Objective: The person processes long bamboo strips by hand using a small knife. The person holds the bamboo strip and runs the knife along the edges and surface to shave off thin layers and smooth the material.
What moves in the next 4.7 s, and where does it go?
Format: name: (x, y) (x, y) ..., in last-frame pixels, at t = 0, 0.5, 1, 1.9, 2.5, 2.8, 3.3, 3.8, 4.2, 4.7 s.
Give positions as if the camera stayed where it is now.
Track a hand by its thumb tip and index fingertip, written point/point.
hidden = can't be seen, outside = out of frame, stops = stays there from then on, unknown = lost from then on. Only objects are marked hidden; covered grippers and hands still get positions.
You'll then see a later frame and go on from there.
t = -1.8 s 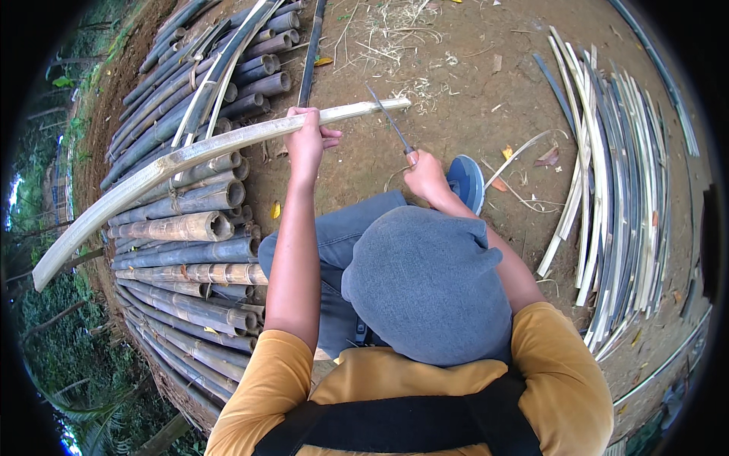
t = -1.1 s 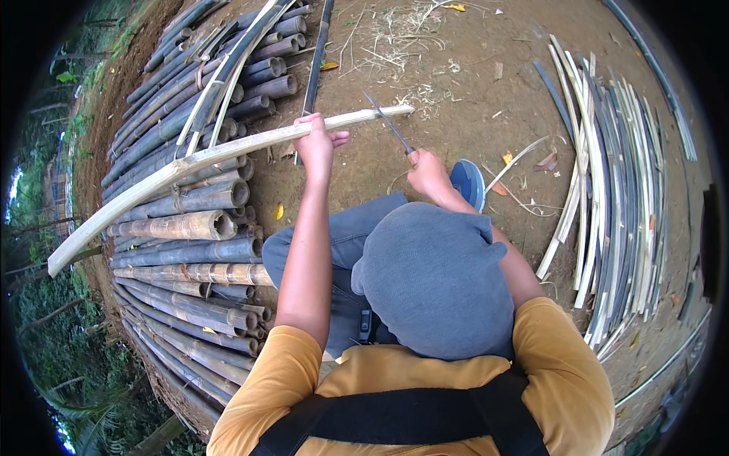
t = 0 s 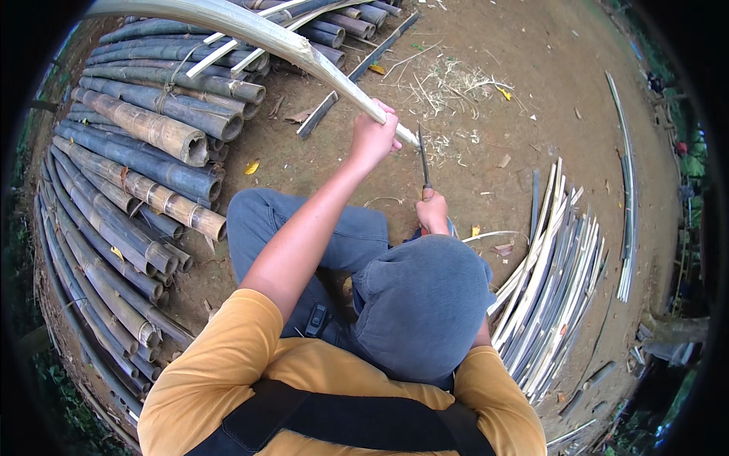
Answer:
long split bamboo strip: (296, 50) (282, 71) (274, 73) (260, 84) (263, 75) (276, 70) (284, 80) (269, 102) (276, 102) (276, 118)
left hand: (395, 115)/(391, 115) (383, 118)/(381, 117) (385, 120)/(381, 119) (379, 124)/(376, 122) (376, 114)/(374, 113) (386, 117)/(383, 114) (386, 118)/(384, 116) (365, 119)/(363, 118) (366, 119)/(364, 118) (334, 119)/(333, 120)
right hand: (420, 199)/(422, 202) (420, 198)/(421, 202) (428, 209)/(432, 210) (420, 186)/(421, 190) (415, 184)/(415, 188) (415, 187)/(416, 192) (416, 193)/(414, 200) (419, 194)/(421, 199) (420, 194)/(418, 203) (405, 189)/(408, 188)

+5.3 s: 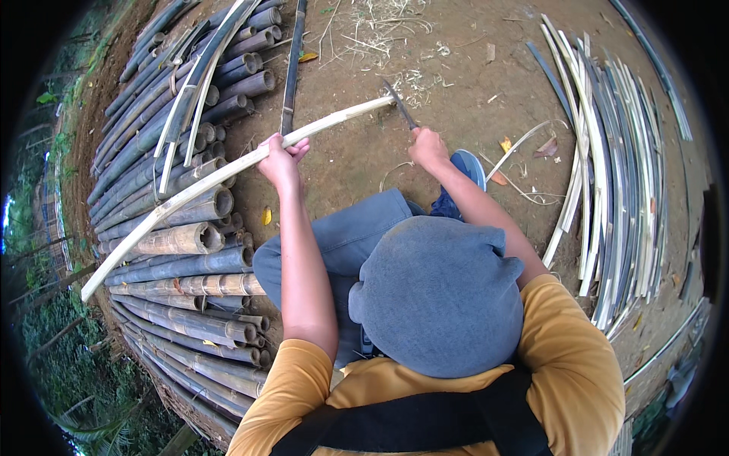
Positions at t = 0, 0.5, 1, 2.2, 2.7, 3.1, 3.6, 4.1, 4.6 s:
long split bamboo strip: (228, 171) (228, 167) (224, 169) (221, 173) (218, 182) (232, 212) (292, 245) (308, 247) (291, 249)
dark-bladed knife: (403, 109) (392, 114) (396, 108) (376, 112) (389, 109) (419, 104) (421, 127) (433, 128) (469, 110)
left hand: (275, 137)/(278, 136) (275, 134)/(278, 134) (278, 132)/(281, 131) (286, 131)/(285, 131) (294, 132)/(293, 131) (319, 144)/(309, 134) (348, 185)/(351, 163) (356, 185)/(362, 164) (333, 177)/(328, 156)
right hand: (410, 141)/(415, 138) (412, 145)/(418, 142) (411, 134)/(417, 134) (407, 135)/(413, 136) (417, 131)/(421, 130) (437, 128)/(442, 135) (450, 160)/(453, 159) (455, 154)/(459, 156) (489, 145)/(498, 139)

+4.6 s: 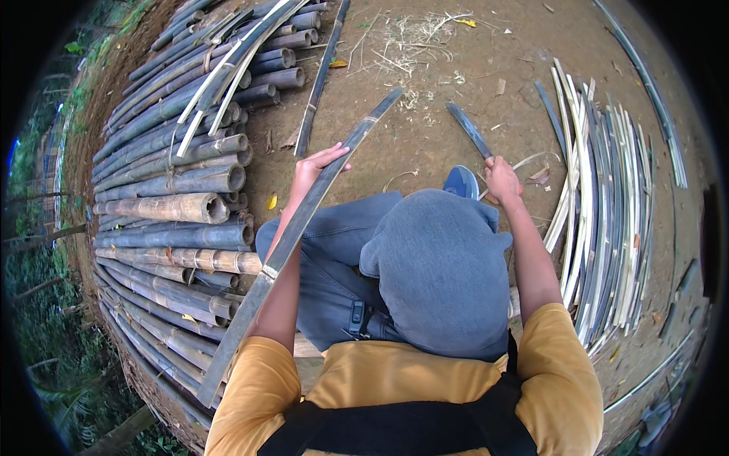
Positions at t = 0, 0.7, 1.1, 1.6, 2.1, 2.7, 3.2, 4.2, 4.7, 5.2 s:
long split bamboo strip: (296, 227) (232, 181) (228, 179) (232, 190) (236, 190) (242, 194) (249, 168) (295, 146) (301, 169) (299, 141)
dark-bladed knife: (473, 135) (439, 117) (413, 131) (391, 140) (388, 136) (389, 136) (416, 116) (483, 126) (470, 129) (474, 124)
left hand: (347, 169)/(346, 149) (320, 142)/(323, 136) (291, 144)/(295, 142) (269, 161)/(276, 167) (267, 164)/(274, 171) (266, 169)/(273, 175) (291, 146)/(294, 147) (389, 117)/(389, 108) (387, 135)/(389, 124) (375, 115)/(375, 110)
right hand: (487, 167)/(495, 164) (456, 144)/(464, 149) (431, 156)/(438, 159) (404, 168)/(410, 168) (398, 164)/(405, 163) (402, 164)/(409, 162) (430, 146)/(436, 148) (489, 157)/(495, 164) (483, 151)/(487, 153) (483, 149)/(485, 155)

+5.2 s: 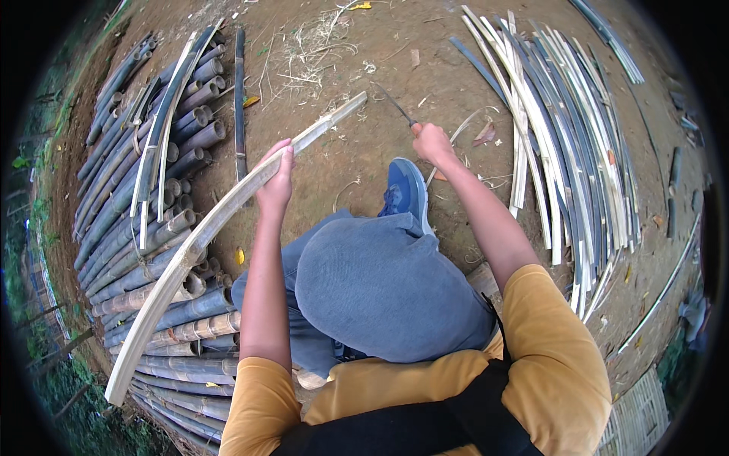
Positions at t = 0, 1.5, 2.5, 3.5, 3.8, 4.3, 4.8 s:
long split bamboo strip: (230, 203) (240, 255) (216, 248) (206, 252) (225, 263) (229, 257) (229, 246)
dark-bladed knife: (399, 108) (396, 119) (368, 129) (329, 139) (329, 150) (337, 144) (316, 160)
left hand: (289, 147)/(290, 141) (295, 201)/(298, 191) (261, 185)/(261, 178) (270, 178)/(271, 175) (274, 192)/(274, 188) (270, 195)/(271, 190) (261, 200)/(263, 195)
right hand: (416, 130)/(421, 135) (425, 127)/(430, 125) (385, 144)/(397, 157) (373, 152)/(376, 152) (361, 163)/(366, 163) (366, 167)/(370, 162) (350, 175)/(356, 172)

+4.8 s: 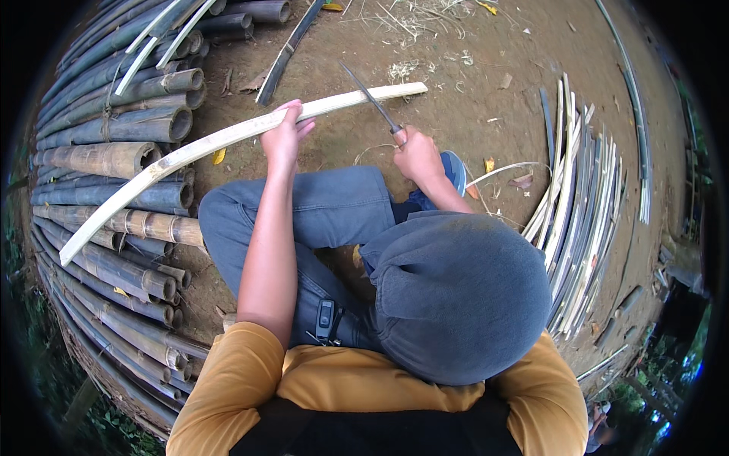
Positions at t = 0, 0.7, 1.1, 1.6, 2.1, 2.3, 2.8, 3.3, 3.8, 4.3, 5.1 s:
dark-bladed knife: (375, 103) (380, 105) (389, 111) (387, 106) (384, 103) (399, 107) (406, 102) (396, 106) (404, 108) (397, 107) (393, 107)
right hand: (402, 139)/(406, 139) (402, 141)/(408, 144) (413, 142)/(419, 143) (411, 143)/(417, 143) (412, 138)/(418, 140) (416, 134)/(422, 136) (418, 139)/(424, 142) (419, 145)/(425, 146) (421, 141)/(426, 142) (418, 139)/(424, 144) (416, 145)/(422, 144)

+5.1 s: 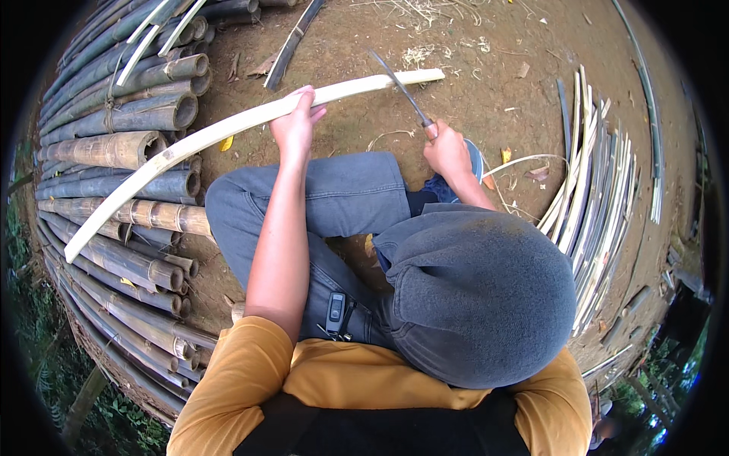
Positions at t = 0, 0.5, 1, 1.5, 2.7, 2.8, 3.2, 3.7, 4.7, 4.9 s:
dark-bladed knife: (406, 92) (418, 92) (416, 89) (418, 91) (449, 95) (446, 102) (439, 102) (462, 101) (471, 89) (460, 97)
right hand: (430, 132)/(436, 131) (434, 127)/(440, 129) (434, 123)/(438, 127) (440, 120)/(446, 123) (461, 128)/(465, 131) (460, 130)/(465, 133) (459, 135)/(462, 139) (478, 132)/(480, 138) (485, 127)/(485, 136) (479, 137)/(482, 142)

